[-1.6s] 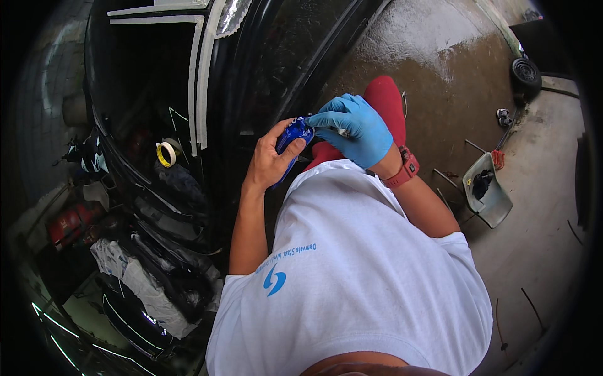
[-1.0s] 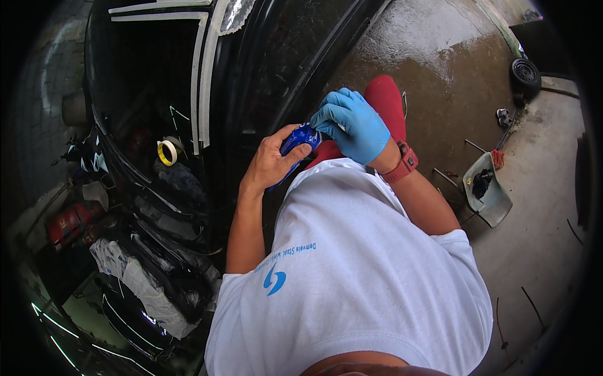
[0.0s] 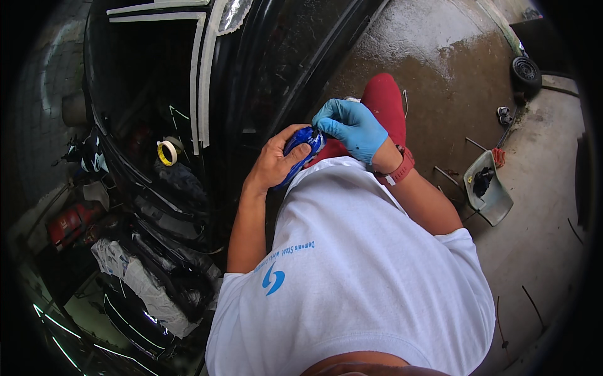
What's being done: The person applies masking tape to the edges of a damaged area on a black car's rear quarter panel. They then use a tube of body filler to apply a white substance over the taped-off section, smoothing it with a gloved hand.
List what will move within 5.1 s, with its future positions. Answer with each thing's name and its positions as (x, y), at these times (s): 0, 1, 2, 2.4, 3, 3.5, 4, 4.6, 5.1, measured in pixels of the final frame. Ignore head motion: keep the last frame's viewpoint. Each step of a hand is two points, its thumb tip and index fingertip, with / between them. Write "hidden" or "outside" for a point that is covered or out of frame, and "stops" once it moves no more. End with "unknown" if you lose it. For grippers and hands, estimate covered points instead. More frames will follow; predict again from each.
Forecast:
blue foil sealant tube: (298, 152) (301, 152) (292, 160) (300, 151) (290, 146) (285, 140) (285, 142) (278, 134) (272, 132)
small black lump of dried sealant: hidden (319, 131) (315, 138) (345, 89) (528, 57) hidden hidden hidden hidden
left hand: (311, 145)/(313, 134) (314, 149)/(314, 139) (306, 153)/(315, 143) (304, 140)/(316, 131) (291, 132)/(298, 126) (285, 120)/(292, 117) (285, 121)/(292, 118) (260, 108)/(280, 102) (266, 106)/(270, 98)
right hand: (317, 123)/(315, 125) (324, 126)/(320, 124) (327, 143)/(325, 133) (345, 98)/(342, 93) (520, 63)/(529, 58) unknown

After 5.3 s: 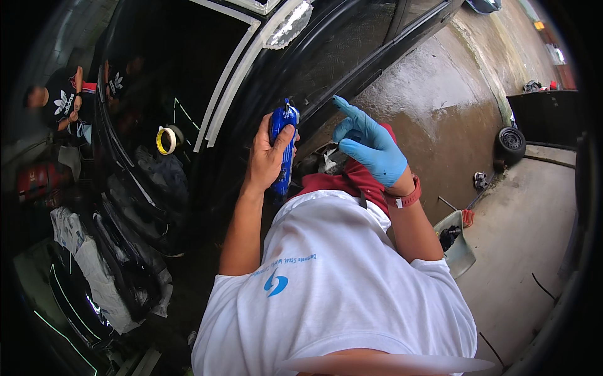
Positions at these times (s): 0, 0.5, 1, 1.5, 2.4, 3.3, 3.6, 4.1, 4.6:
blue foil sealant tube: (284, 147) (282, 136) (281, 142) (278, 141) (274, 138) (271, 135) (254, 147) (229, 134) (225, 131)
left hand: (291, 126)/(290, 119) (297, 132)/(286, 117) (295, 141)/(284, 125) (292, 141)/(281, 125) (283, 138)/(274, 123) (283, 134)/(275, 122) (262, 127)/(258, 124) (203, 115)/(220, 111) (198, 109)/(214, 103)
right hand: (342, 146)/(338, 101) (326, 149)/(322, 103) (319, 152)/(305, 112) (315, 156)/(301, 123) (303, 158)/(294, 124) (303, 156)/(294, 127) (322, 135)/(311, 110) (306, 32)/(288, 10) (278, 10)/(257, 4)

